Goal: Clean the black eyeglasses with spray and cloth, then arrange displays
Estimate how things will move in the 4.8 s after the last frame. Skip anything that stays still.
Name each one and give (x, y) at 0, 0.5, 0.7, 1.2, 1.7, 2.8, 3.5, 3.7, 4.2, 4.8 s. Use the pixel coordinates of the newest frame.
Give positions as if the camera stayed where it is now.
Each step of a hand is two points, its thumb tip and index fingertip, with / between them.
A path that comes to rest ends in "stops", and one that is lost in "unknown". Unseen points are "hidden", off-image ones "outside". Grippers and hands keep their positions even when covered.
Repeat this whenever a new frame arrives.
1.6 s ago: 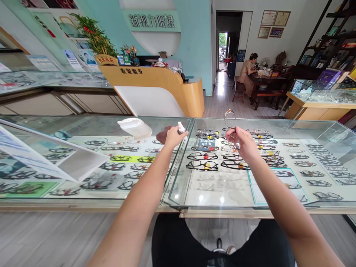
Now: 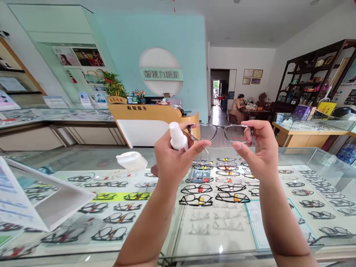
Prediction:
small white spray bottle: (178, 139) (181, 136) (181, 134) (181, 137) (176, 135) (187, 139) (180, 133) (181, 132) (180, 140) (182, 144)
translucent gray eyeglasses: (220, 133) (220, 131) (220, 132) (219, 132) (217, 129) (219, 128) (220, 125) (217, 126) (212, 124) (217, 128)
left hand: (213, 139)/(196, 127) (211, 138)/(196, 128) (212, 140)/(196, 132) (211, 139)/(195, 131) (210, 136)/(192, 126) (212, 137)/(194, 125) (208, 135)/(192, 117) (210, 134)/(192, 117) (209, 136)/(183, 118) (210, 141)/(186, 121)
right hand: (232, 140)/(240, 124) (231, 138)/(237, 125) (232, 138)/(236, 126) (232, 138)/(237, 127) (233, 136)/(240, 127) (235, 135)/(236, 124) (233, 138)/(242, 117) (230, 140)/(239, 120) (232, 133)/(236, 113) (248, 127)/(239, 120)

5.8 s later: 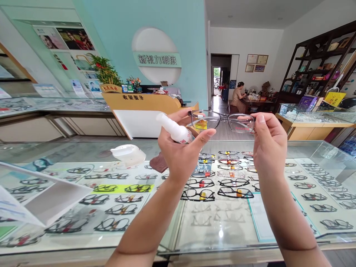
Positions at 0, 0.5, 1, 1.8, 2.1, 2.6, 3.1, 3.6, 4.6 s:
small white spray bottle: (175, 129) (176, 128) (187, 128) (177, 122) (148, 119) (138, 118) (137, 119) (140, 118) (188, 143)
translucent gray eyeglasses: (224, 121) (223, 120) (226, 125) (223, 133) (201, 154) (194, 158) (193, 158) (193, 158) hidden
left hand: (215, 131)/(189, 109) (214, 125)/(189, 112) (205, 121)/(200, 114) (203, 128)/(189, 129) (174, 124)/(157, 133) (164, 123)/(145, 133) (165, 125)/(146, 133) (164, 124)/(147, 135) (205, 147)/(186, 155)
right hand: (259, 115)/(248, 119) (254, 115)/(246, 120) (259, 123)/(244, 118) (219, 142)/(225, 139) (210, 156)/(213, 154) (205, 167)/(206, 165) unknown

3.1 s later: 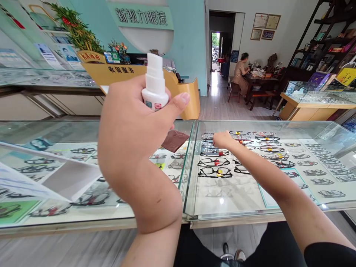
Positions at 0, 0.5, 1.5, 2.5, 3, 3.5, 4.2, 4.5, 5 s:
small white spray bottle: hidden hidden (270, 124) (230, 142) (227, 146) (225, 146) (230, 146) (231, 146) (235, 151)
beige cleaning cloth: hidden hidden hidden (217, 166) (218, 165) (220, 165) (220, 165) (224, 168) (225, 169)
black round eyeglasses: hidden hidden (239, 132) (234, 141) (241, 144) (248, 133) (256, 130) (269, 123) (247, 140)
left hand: (188, 96)/(166, 106) (187, 95)/(167, 108) (239, 123)/(217, 132) (239, 144)/(227, 144) (226, 143)/(216, 145) (220, 131)/(220, 137) (237, 147)/(235, 143) (229, 137)/(222, 140) (210, 127)/(216, 154)

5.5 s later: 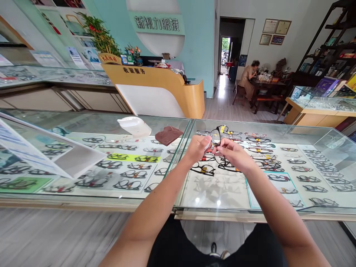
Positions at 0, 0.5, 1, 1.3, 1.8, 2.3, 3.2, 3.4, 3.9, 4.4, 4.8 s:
small white spray bottle: (207, 143) (214, 150) (186, 130) (174, 126) (185, 132) stops
beige cleaning cloth: (200, 158) (195, 154) (191, 150) (180, 146) (179, 139) (179, 133) (214, 154) (214, 154) (212, 155) (223, 148) (219, 148)
black round eyeglasses: (217, 145) (225, 138) (228, 136) (228, 135) (226, 138) (227, 137) (228, 137) (226, 138) (229, 136) (245, 129) (242, 130)
left hand: (210, 134)/(205, 152) (221, 145)/(209, 159) (191, 126)/(189, 131) (176, 119)/(176, 124) (190, 133)/(185, 133) (177, 125)/(174, 125) (218, 139)/(209, 132) (221, 139)/(210, 138) (219, 135)/(213, 138) (219, 136)/(218, 139) (214, 132)/(213, 133)
right hand: (218, 147)/(221, 149) (226, 137)/(228, 142) (229, 135)/(231, 139) (228, 135)/(231, 139) (226, 137)/(229, 140) (227, 135)/(230, 139) (229, 137)/(231, 141) (227, 138)/(229, 141) (230, 136)/(232, 139) (246, 127)/(246, 132) (242, 127)/(244, 133)

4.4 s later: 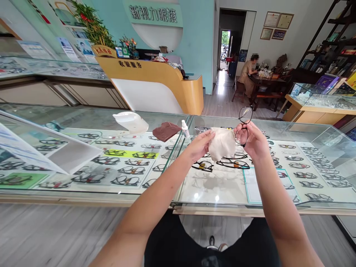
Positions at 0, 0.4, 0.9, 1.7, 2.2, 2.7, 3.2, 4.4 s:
beige cleaning cloth: (221, 144) (218, 144) (217, 143) (217, 137) (219, 138) (219, 147) (219, 147) (219, 150)
black round eyeglasses: (244, 125) (241, 126) (238, 128) (243, 125) (245, 125) (230, 131) (229, 131) (226, 132)
left hand: (218, 132)/(216, 135) (213, 128)/(212, 129) (213, 126)/(215, 128) (211, 129)/(212, 129) (212, 130)/(208, 132) (219, 135)/(215, 143) (226, 144)/(216, 141) (228, 145)/(223, 148)
right hand: (244, 123)/(245, 128) (241, 123)/(242, 129) (239, 125)/(240, 130) (244, 121)/(245, 127) (246, 121)/(248, 128) (229, 131)/(232, 136) (229, 132)/(231, 137) (227, 133)/(228, 137)

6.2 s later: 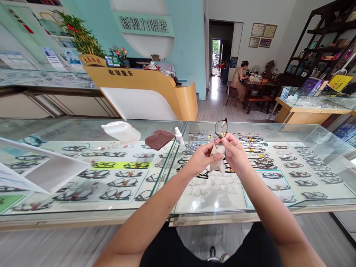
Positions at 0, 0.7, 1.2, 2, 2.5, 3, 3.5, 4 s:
beige cleaning cloth: (217, 158) (217, 159) (216, 163) (219, 158) (217, 158) (216, 158) (205, 153) (204, 152)
black round eyeglasses: (220, 138) (220, 139) (217, 141) (218, 140) (219, 140) (218, 140) (219, 141) (210, 145)
left hand: (227, 157)/(218, 153) (228, 157)/(220, 155) (227, 154)/(217, 157) (220, 146)/(216, 156) (226, 154)/(221, 152) (216, 144)/(215, 156) (199, 131)/(205, 143) (205, 133)/(204, 143)
right hand: (222, 138)/(224, 141) (222, 139)/(224, 142) (219, 140)/(221, 147) (222, 140)/(223, 146) (221, 139)/(223, 144) (220, 140)/(221, 145) (220, 139)/(222, 145) (211, 147)/(214, 153)

